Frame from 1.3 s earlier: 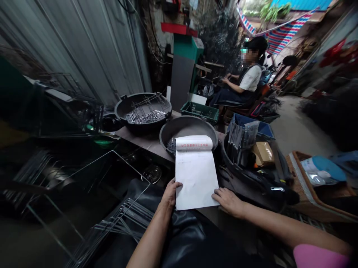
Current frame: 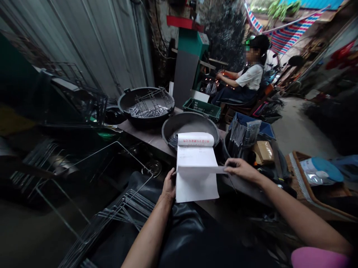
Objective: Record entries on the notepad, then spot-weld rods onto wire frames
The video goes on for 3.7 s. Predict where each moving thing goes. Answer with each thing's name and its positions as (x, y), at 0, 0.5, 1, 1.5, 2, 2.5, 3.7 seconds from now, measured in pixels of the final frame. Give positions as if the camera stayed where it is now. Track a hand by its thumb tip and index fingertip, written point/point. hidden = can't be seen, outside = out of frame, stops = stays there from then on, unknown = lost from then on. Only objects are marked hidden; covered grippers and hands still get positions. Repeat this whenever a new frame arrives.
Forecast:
left hand: (176, 169)/(181, 170) (184, 177)/(183, 173) (184, 177)/(183, 173) stops
right hand: (224, 170)/(225, 170) (232, 125)/(236, 126) (229, 112)/(230, 113) (212, 151)/(210, 137) (214, 206)/(206, 190) (217, 196)/(215, 198) (226, 111)/(228, 112)

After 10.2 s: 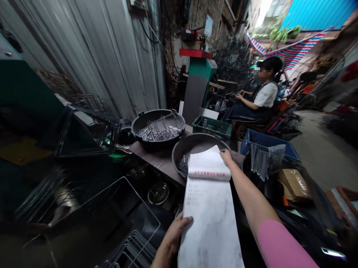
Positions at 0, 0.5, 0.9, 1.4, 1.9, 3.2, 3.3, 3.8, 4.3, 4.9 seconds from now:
left hand: (193, 218)/(194, 210) (193, 217)/(194, 209) (192, 218)/(193, 208) (190, 222)/(193, 216) (188, 218)/(193, 219) (191, 220)/(196, 217) stops
right hand: (221, 154)/(219, 152) (218, 153)/(218, 153) (221, 148)/(221, 147) (242, 242)/(236, 243) (239, 246)/(236, 249) (244, 245)/(239, 248) (245, 245)/(239, 248) (245, 247)/(238, 247) (243, 250)/(237, 248) (242, 252)/(236, 249)

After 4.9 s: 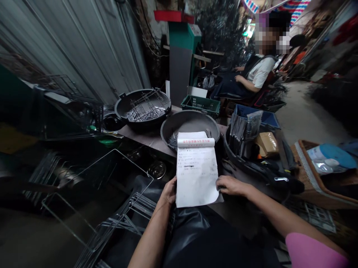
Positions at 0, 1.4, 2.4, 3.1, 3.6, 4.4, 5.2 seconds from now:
right hand: (221, 191)/(217, 191) (185, 178)/(194, 165) (192, 177)/(198, 167) (192, 178)/(197, 168) (192, 178)/(197, 169) (183, 176)/(189, 163) (174, 163)/(183, 154)

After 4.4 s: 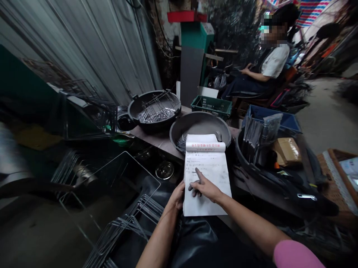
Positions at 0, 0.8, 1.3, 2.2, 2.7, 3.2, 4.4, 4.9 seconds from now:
right hand: (191, 183)/(197, 168) (182, 168)/(191, 158) (187, 167)/(197, 158) (198, 167)/(208, 159) (201, 166)/(210, 158) (191, 168)/(200, 158) (187, 166)/(194, 158) (190, 166)/(196, 158)

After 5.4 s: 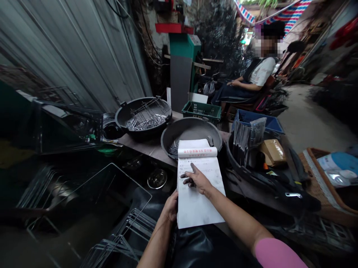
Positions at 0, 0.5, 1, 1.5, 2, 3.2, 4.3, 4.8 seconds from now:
right hand: (186, 172)/(192, 163) (187, 172)/(194, 164) (187, 173)/(193, 164) (187, 173)/(193, 164) (188, 173)/(194, 164) (189, 172)/(195, 164) (196, 171)/(201, 163) (199, 171)/(205, 163)

